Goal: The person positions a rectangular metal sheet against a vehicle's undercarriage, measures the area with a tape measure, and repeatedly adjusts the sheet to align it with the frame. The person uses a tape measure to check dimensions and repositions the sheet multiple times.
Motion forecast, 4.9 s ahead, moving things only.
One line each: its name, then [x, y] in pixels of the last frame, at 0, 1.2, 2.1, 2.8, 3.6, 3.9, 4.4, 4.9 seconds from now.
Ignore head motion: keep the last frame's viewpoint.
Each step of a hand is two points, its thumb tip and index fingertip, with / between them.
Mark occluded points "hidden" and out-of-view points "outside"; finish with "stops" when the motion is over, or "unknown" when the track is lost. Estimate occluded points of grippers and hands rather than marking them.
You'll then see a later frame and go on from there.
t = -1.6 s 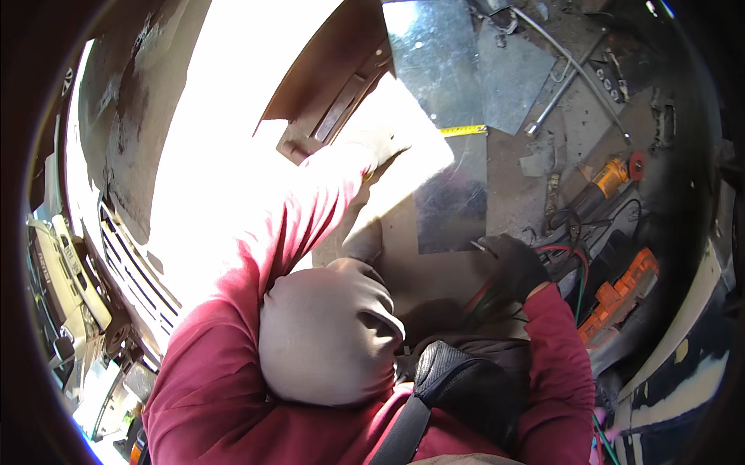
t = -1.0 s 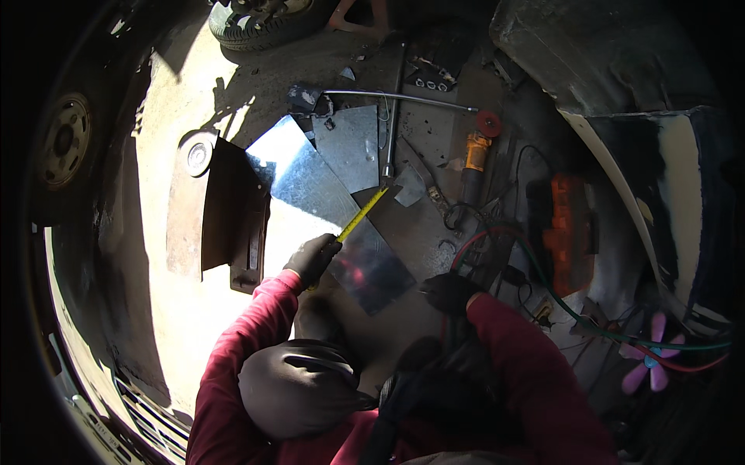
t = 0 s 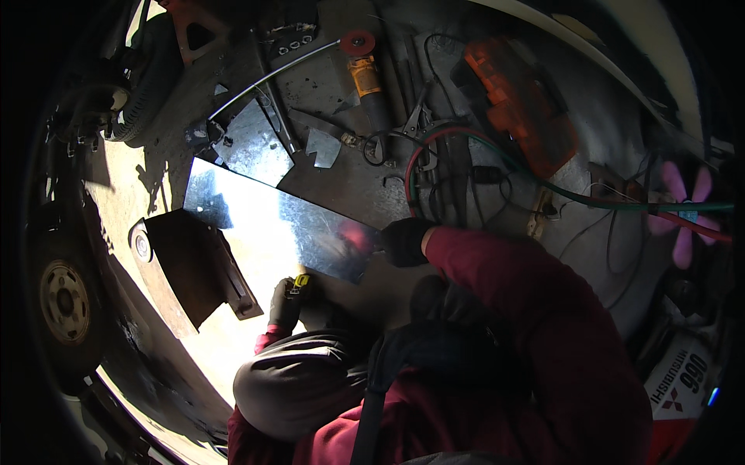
yellow tape measure: [299, 282] [272, 300] stops
thin metal scriber: [378, 252] [385, 257] [378, 248] [380, 253] [394, 259] [413, 270] hidden hidden
left hand: [303, 287]/[299, 285] [228, 320]/[226, 299] [389, 396]/[384, 333] [383, 406]/[379, 335] [363, 420]/[354, 339] [342, 439]/[320, 371] [306, 442]/[277, 384] [339, 447]/[331, 379]
right hand: [394, 255]/[386, 251] [395, 256]/[399, 254] [387, 250]/[387, 244] [389, 255]/[384, 252] [404, 262]/[399, 256] [420, 272]/[418, 266] [448, 269]/[444, 262] [484, 295]/[474, 277]

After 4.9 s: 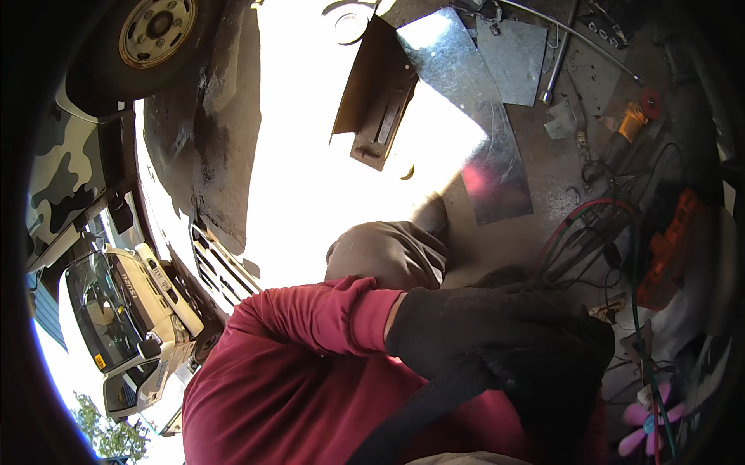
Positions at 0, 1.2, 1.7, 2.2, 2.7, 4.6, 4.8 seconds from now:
L-shaped steel square: hidden hidden hidden hidden hidden [540, 192] [559, 167]

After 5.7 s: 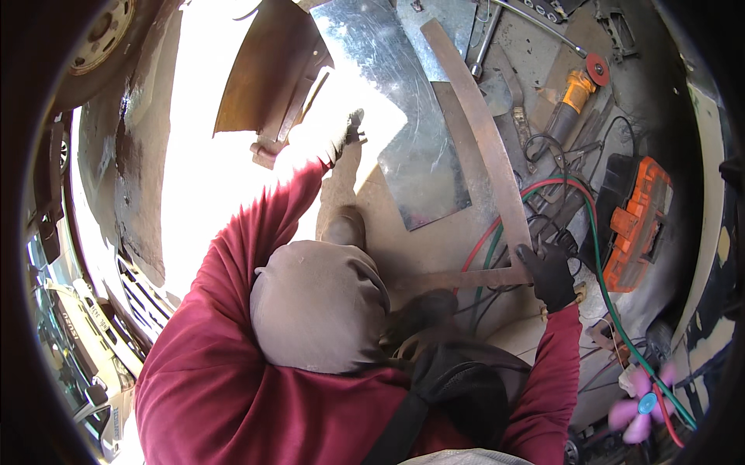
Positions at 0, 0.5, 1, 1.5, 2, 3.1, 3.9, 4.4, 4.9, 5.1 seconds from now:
long rectangular shiny metal sheet: [393, 110] [419, 122] [423, 129] [413, 124] stops
L-shaped steel square: [492, 151] [496, 150] [503, 151] [490, 165] [413, 190] [396, 190] [393, 188] [393, 188] [394, 182] [393, 176]
left hand: [360, 107]/[363, 107] [392, 128]/[388, 134] [387, 127]/[384, 139] [366, 140]/[364, 151] [367, 143]/[371, 154] [351, 136]/[358, 143] [356, 137]/[358, 146] [358, 137]/[357, 143] [337, 112]/[349, 114] [334, 94]/[341, 97]
right hand: [521, 252]/[527, 252] [526, 241]/[531, 234] [529, 227]/[536, 226] [514, 209]/[516, 212] [452, 241]/[457, 243] [434, 263]/[446, 249] [428, 262]/[434, 250] [419, 261]/[435, 250] [422, 268]/[438, 255] [423, 269]/[438, 256]

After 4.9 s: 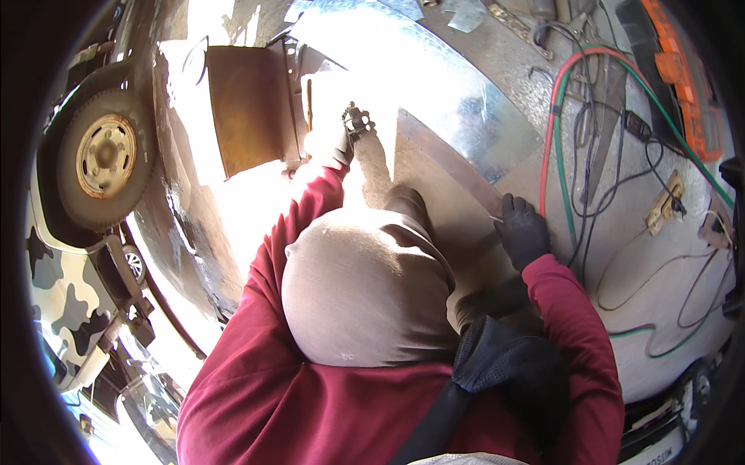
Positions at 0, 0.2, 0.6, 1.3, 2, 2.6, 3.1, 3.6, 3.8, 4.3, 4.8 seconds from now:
L-shaped steel square: [433, 146] [430, 141] [431, 140] [419, 128] [418, 128] [429, 138] [430, 140] [430, 138] stops
thin metal scriber: [496, 219] [501, 221] [501, 218] [492, 211] [492, 210] [510, 217] [511, 222] [507, 217] [505, 219] [509, 208] [510, 213]
left hand: [341, 108]/[354, 105] [329, 95]/[338, 94] [331, 79]/[334, 83] [336, 69]/[343, 74] [330, 66]/[329, 63] [321, 67]/[324, 71] [326, 70]/[326, 73] [317, 66]/[318, 69] [315, 65]/[316, 70] [310, 65]/[310, 70] [321, 73]/[322, 82]
right hand: [501, 222]/[511, 200] [502, 224]/[512, 202] [502, 223]/[511, 205] [496, 219]/[506, 203] [500, 215]/[508, 204] [513, 223]/[526, 205] [516, 226]/[528, 212] [512, 223]/[524, 210] [508, 225]/[521, 210] [511, 215]/[524, 200] [514, 216]/[526, 199]

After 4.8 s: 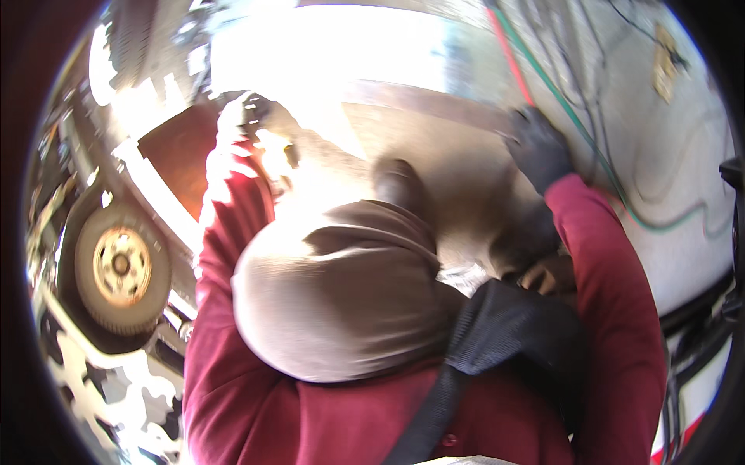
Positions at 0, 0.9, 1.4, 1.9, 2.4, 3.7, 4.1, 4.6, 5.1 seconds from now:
left hand: [255, 96]/[261, 102] [262, 88]/[261, 90] [262, 84]/[259, 89] [259, 81]/[256, 88] [259, 80]/[255, 88] [251, 88]/[253, 95] [251, 85]/[254, 92] [254, 84]/[254, 88] [259, 84]/[251, 88]

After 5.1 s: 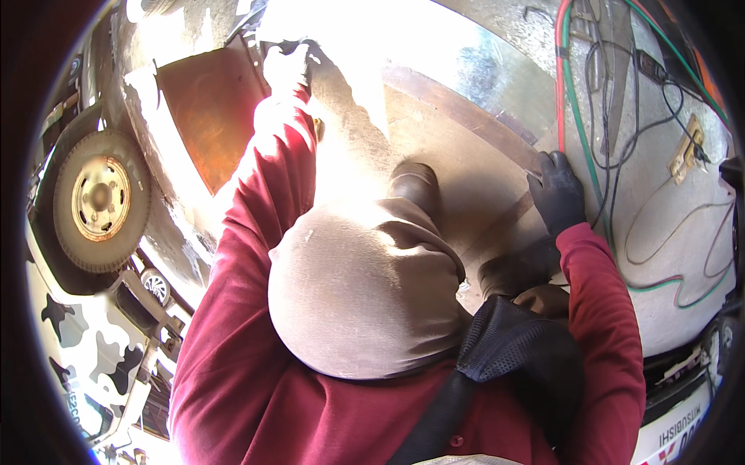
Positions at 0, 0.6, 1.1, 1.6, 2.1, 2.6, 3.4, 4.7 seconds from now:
left hand: [302, 46]/[292, 48] [305, 47]/[299, 48] [305, 45]/[298, 47] [303, 37]/[301, 43] [307, 37]/[301, 42] [307, 36]/[298, 43] [306, 44]/[286, 44] [298, 48]/[305, 39]

